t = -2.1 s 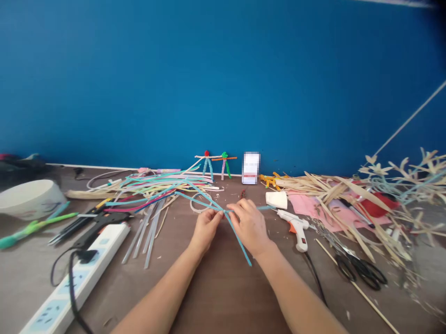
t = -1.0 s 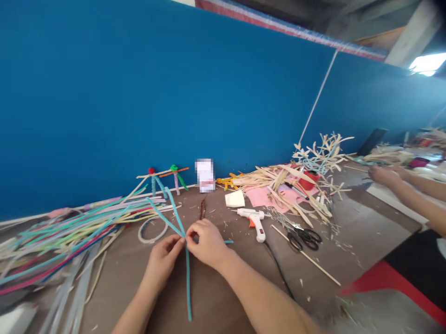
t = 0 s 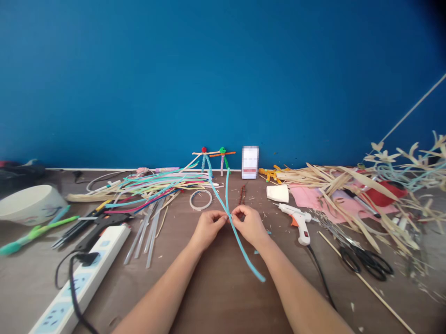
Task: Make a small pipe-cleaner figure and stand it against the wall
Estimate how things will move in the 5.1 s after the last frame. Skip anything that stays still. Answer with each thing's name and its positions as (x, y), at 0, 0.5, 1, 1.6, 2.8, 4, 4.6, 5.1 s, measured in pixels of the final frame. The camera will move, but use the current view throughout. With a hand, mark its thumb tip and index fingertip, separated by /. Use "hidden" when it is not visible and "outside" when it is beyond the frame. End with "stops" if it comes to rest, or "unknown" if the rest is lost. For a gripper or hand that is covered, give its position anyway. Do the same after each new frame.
left hand: (228, 217)/(231, 218) (229, 218)/(231, 222) (228, 218)/(233, 221) (231, 220)/(234, 228) (229, 213)/(229, 226) (230, 214)/(230, 222) (229, 218)/(227, 222) (234, 220)/(231, 217)
right hand: (234, 216)/(232, 218) (233, 218)/(231, 221) (231, 218)/(231, 217) (230, 221)/(234, 219) (231, 220)/(228, 222) (239, 210)/(233, 204) stops

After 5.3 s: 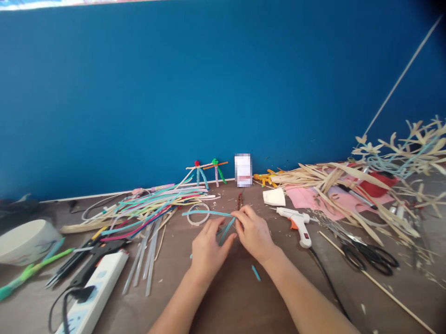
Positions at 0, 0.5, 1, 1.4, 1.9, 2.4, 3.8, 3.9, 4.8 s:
light blue pipe cleaners twisted together: (229, 221) (226, 223) (225, 227) (216, 220) (215, 227) (211, 230) (201, 232) stops
left hand: (232, 236)/(227, 220) (229, 235)/(220, 207) (230, 234)/(229, 214) (217, 222)/(216, 211) (210, 222)/(221, 214) (222, 226)/(220, 222) (196, 214)/(200, 220) (194, 213)/(198, 220) (203, 216)/(203, 234)
right hand: (239, 220)/(231, 215) (238, 222)/(228, 214) (235, 230)/(227, 217) (237, 223)/(232, 218) (230, 225)/(225, 225) (226, 232)/(216, 229) (230, 227)/(223, 225) (230, 226)/(224, 225) (216, 249)/(215, 252)

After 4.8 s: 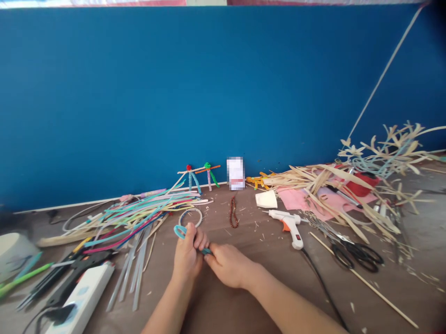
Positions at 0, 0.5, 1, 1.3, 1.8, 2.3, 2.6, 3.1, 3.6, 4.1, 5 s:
light blue pipe cleaners twisted together: (192, 240) (200, 227) (199, 230) (206, 232) (211, 234) (215, 230) (218, 229) (219, 230) (222, 230) stops
left hand: (194, 222)/(195, 240) (200, 226)/(201, 213) (200, 225)/(202, 218) (208, 227)/(212, 230) (210, 230)/(217, 231) (216, 235)/(223, 231) (221, 237)/(225, 234) (223, 238)/(227, 237) (223, 237)/(227, 237) (224, 239)/(228, 240) (221, 236)/(226, 242)
right hand: (208, 255)/(208, 258) (210, 243)/(208, 254) (209, 247)/(206, 247) (220, 230)/(215, 222) (220, 231)/(216, 233) (219, 234)/(221, 233) (222, 234)/(226, 238) (222, 232)/(219, 220) (227, 229)/(221, 222) (228, 229)/(222, 223) (222, 233)/(219, 225)

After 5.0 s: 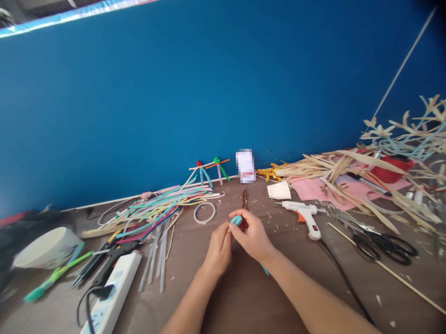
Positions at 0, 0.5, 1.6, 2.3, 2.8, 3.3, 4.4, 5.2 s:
light blue pipe cleaners twisted together: (236, 223) (229, 232) (231, 228) (234, 224) (230, 226) stops
left hand: (233, 228)/(239, 233) (231, 228)/(228, 236) (233, 227)/(235, 231) stops

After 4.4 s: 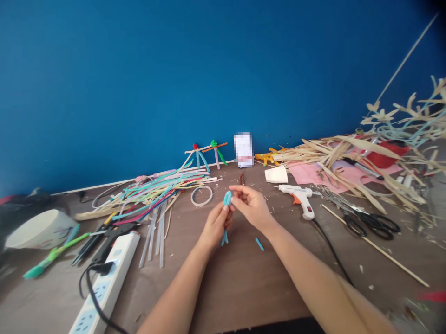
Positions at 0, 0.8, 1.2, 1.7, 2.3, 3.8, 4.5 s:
left hand: (229, 205)/(232, 211) (230, 206)/(233, 213) (233, 207)/(233, 216) (232, 208)/(230, 214) (220, 202)/(221, 201) (225, 203)/(228, 206) (227, 205)/(232, 208)
right hand: (232, 199)/(227, 190) (230, 204)/(230, 205) (230, 205)/(230, 206) (231, 206)/(231, 206) (230, 204)/(231, 202) (238, 194)/(232, 192) (236, 199)/(231, 198)

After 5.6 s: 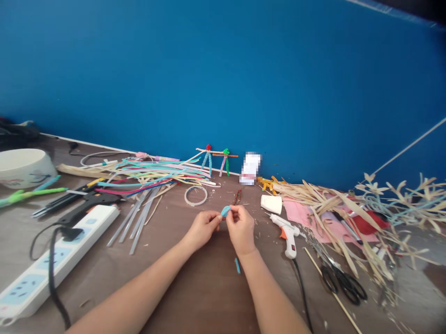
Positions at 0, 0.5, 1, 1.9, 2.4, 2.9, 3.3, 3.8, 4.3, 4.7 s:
left hand: (222, 216)/(220, 228) (222, 216)/(219, 229) (223, 217)/(219, 228) (223, 213)/(226, 217) (226, 217)/(226, 225) (226, 217)/(225, 226) (225, 220)/(223, 228) (226, 218)/(224, 226) (222, 214)/(223, 220) (224, 217)/(225, 224)
right hand: (231, 212)/(228, 209) (231, 212)/(227, 210) (230, 213)/(227, 211) (231, 211)/(229, 209) (227, 214)/(228, 218) (230, 215)/(230, 219) (230, 215)/(230, 222) (231, 210)/(228, 216) (232, 214)/(231, 213) (230, 218)/(228, 221)

